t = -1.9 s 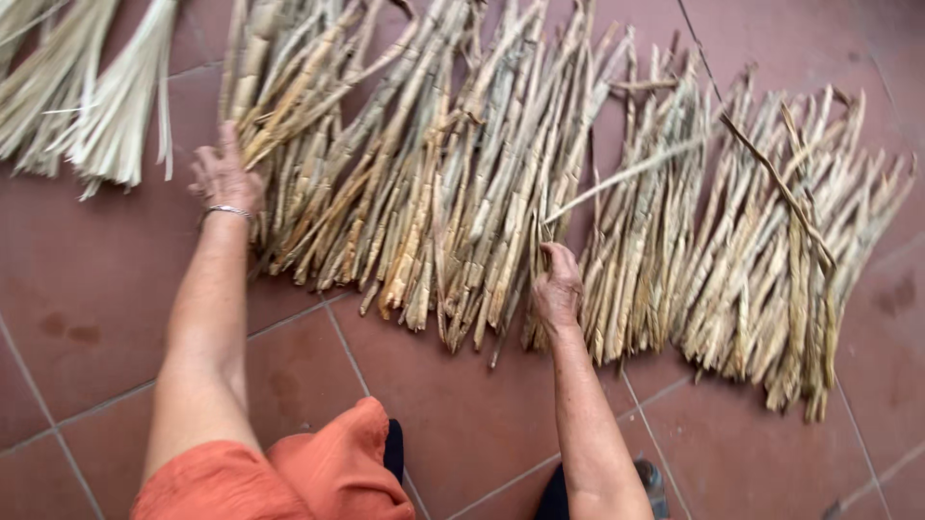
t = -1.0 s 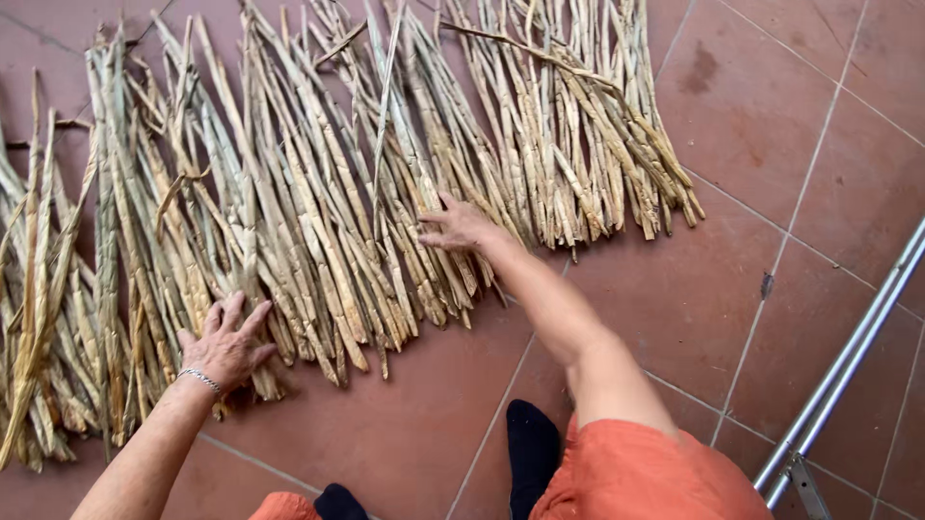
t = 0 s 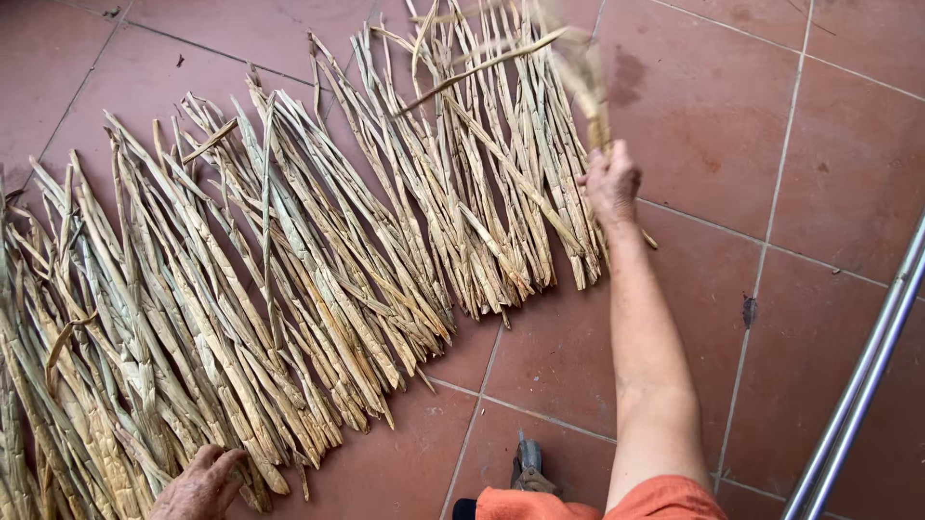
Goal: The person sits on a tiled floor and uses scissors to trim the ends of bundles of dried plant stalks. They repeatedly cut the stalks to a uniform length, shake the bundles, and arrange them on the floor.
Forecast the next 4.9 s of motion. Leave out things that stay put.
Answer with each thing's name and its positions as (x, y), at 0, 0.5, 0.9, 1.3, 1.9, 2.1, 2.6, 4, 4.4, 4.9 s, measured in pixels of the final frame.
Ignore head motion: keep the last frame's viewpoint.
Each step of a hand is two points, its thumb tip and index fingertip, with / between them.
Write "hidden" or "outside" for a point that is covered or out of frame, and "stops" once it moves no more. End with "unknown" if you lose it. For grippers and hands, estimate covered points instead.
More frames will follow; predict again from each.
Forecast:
handful of loose dried stalks: hidden (486, 129) (486, 129) (514, 160) (378, 220) (354, 216) (30, 502) (216, 353) (219, 380) (170, 385)
bent brown dried stalk: (513, 55) (537, 90) (557, 78) (585, 97) stops
left hand: (239, 484)/(243, 455) (245, 481)/(247, 448) (245, 481)/(246, 451) (250, 477)/(250, 447) (259, 473)/(258, 442) (261, 479)/(259, 452) (343, 376)/(338, 355) (386, 360)/(369, 334) (324, 332)/(336, 335) (270, 409)/(261, 388)
right hand: (596, 154)/(595, 160) (565, 185)/(585, 178) (585, 168)/(584, 176) (580, 203)/(595, 197) (487, 227)/(497, 223) (508, 211)/(514, 207) (486, 213)/(489, 218) (386, 312)/(389, 304) (380, 337)/(381, 327) (445, 201)/(456, 212)

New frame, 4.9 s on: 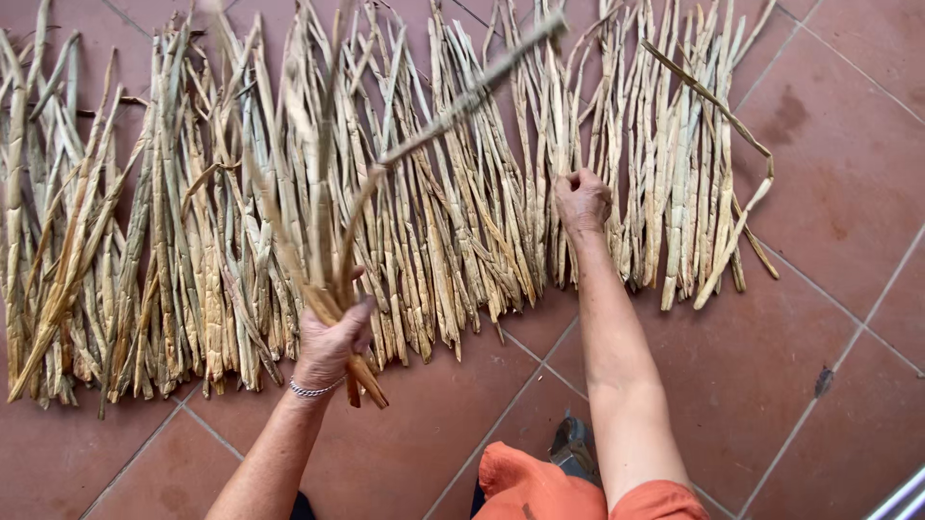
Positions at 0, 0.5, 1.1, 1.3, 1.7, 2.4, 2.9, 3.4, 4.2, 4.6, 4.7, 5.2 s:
handful of loose dried stalks: (321, 238) (311, 236) (269, 248) (252, 263) (241, 271) (379, 293) (68, 249) (197, 220) (164, 232) (131, 221) (173, 233) (11, 311)
bent brown dried stalk: (739, 126) (741, 131) (765, 99) hidden hidden hidden hidden hidden hidden hidden hidden hidden
left hand: (368, 299)/(362, 279) (372, 289)/(370, 282) (347, 286)/(345, 278) (330, 288)/(325, 280) (321, 300)/(316, 290) (389, 359)/(392, 356) (133, 298)/(135, 293) (246, 266)/(238, 261) (154, 322)/(149, 295) (154, 320)/(154, 296) (169, 314)/(164, 291) (31, 302)/(57, 285)
right hand: (556, 178)/(563, 191) (686, 260)/(695, 267) (723, 161)/(735, 155) (594, 215)/(599, 202) (519, 270)/(529, 240) (447, 387)/(446, 378) (394, 370)/(381, 347) (289, 320)/(270, 290) (321, 319)/(305, 288) (318, 317)/(303, 285) (315, 318)/(301, 286) (266, 293)/(274, 285)

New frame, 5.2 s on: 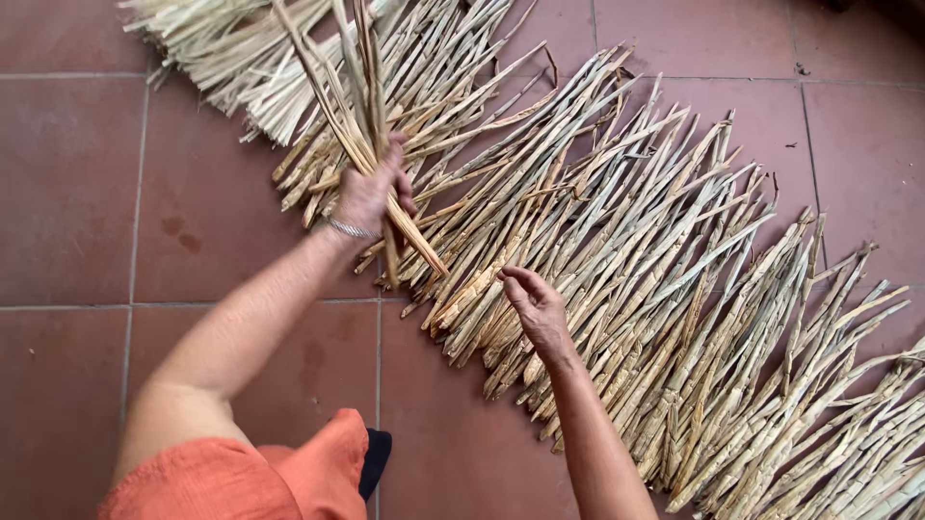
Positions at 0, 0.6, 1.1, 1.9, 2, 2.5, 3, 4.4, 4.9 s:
handful of loose dried stalks: (361, 130) (381, 279) (183, 327) outside outside outside outside hidden outside
left hand: (397, 151)/(407, 147) (450, 371)/(452, 365) (328, 505)/(333, 498) outside outside outside outside outside outside
right hand: (510, 281)/(503, 270) (491, 420)/(440, 431) (334, 495)/(267, 481) outside outside outside outside unknown

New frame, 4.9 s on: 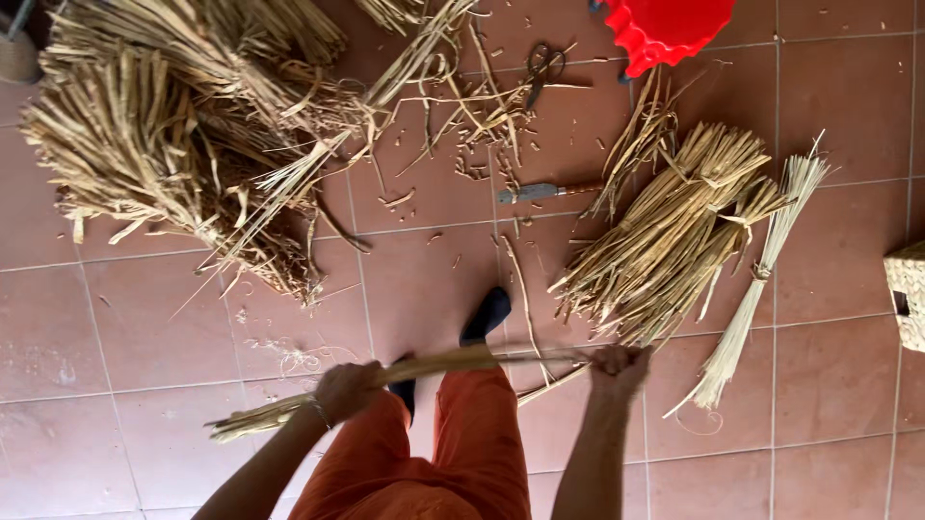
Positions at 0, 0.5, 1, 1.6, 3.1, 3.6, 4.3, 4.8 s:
handful of loose dried stalks: (397, 376) (227, 160) (246, 138) (347, 154) (588, 235) (607, 201) (586, 237) (538, 220)
thick tied bundle of golden stalks: hidden hidden hidden (262, 19) (304, 34) outside outside outside
slim tied bundle of tan stalks: hidden hidden hidden (290, 8) (304, 21) (341, 5) outside outside
left hand: (384, 382)/(378, 375) (298, 212)/(312, 217) (288, 192)/(319, 191) (388, 182)/(406, 172) (580, 201)/(574, 185) (603, 225)/(597, 211) (576, 255)/(573, 241) (536, 229)/(526, 234)
right hand: (661, 346)/(635, 354) (660, 215)/(649, 230) (566, 150)/(566, 161) (553, 21)/(554, 29) (328, 49)/(303, 92) (368, 21)/(365, 35) outside outside

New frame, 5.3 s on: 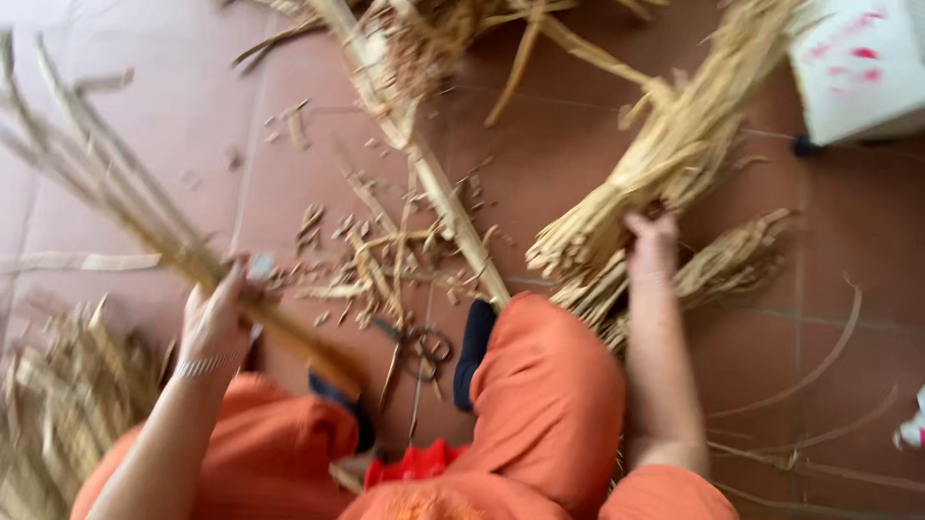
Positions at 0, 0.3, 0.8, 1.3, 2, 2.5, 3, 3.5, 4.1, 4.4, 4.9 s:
handful of loose dried stalks: (181, 253) (69, 419) (140, 418) outside stops
thick tied bundle of golden stalks: (672, 144) (626, 186) (408, 166) (341, 194) (216, 153) (153, 173) (116, 168) (124, 133) (136, 144) (138, 154) (108, 178)
left hand: (238, 267)/(241, 260) (186, 326)/(194, 317) (270, 306)/(254, 297) (283, 301)/(273, 281) (324, 312)/(276, 244) (301, 303)/(216, 245) (295, 311)/(213, 230) (292, 303)/(204, 232) (275, 262)/(255, 267) (254, 263)/(256, 263) (241, 273)/(229, 265)
right hand: (628, 207)/(651, 182) (686, 181)/(672, 115) (420, 236)/(430, 172) (377, 226)/(376, 184) (330, 174)/(289, 160) (275, 259)/(269, 196) (301, 271)/(241, 214) (290, 270)/(272, 220) (272, 270)/(268, 224) (275, 279)/(260, 230) (288, 293)/(272, 246)

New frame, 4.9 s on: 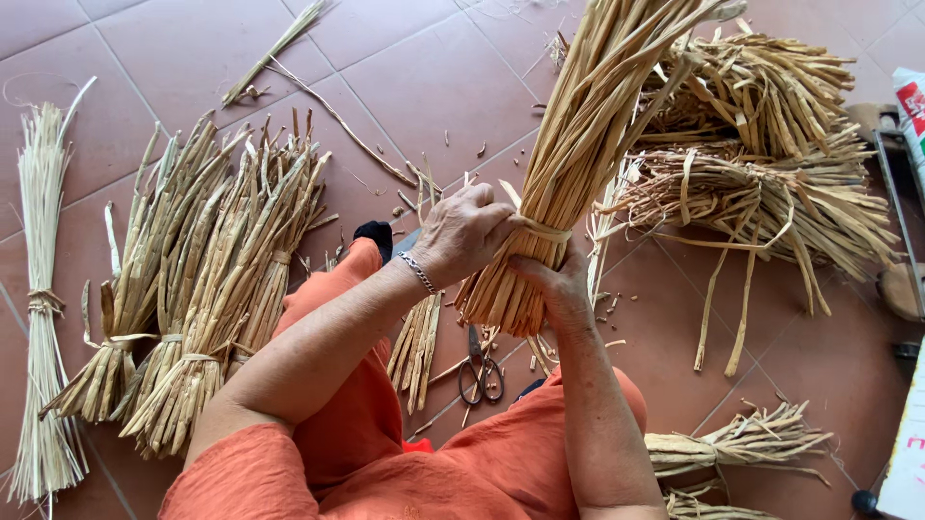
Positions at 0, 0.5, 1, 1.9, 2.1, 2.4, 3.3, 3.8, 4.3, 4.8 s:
thick tied bundle of golden stalks: (581, 137) (548, 122) (564, 142) (549, 153) (529, 151) (521, 149) (462, 141) (474, 131) (548, 162) (481, 154)
left hand: (517, 227)/(508, 216) (483, 233)/(475, 225) (500, 232)/(498, 225) (495, 249)/(488, 243) (516, 272)/(512, 261) (510, 230)/(512, 222) (455, 189)/(503, 169) (502, 174)/(505, 139) (532, 261)/(544, 221) (511, 182)/(504, 167)
right hand: (516, 262)/(527, 227) (501, 263)/(516, 225) (509, 263)/(524, 230) (508, 255)/(532, 226) (505, 261)/(541, 232) (501, 257)/(536, 230) (478, 295)/(489, 244) (478, 302)/(498, 224) (552, 222)/(563, 188) (531, 243)/(541, 220)

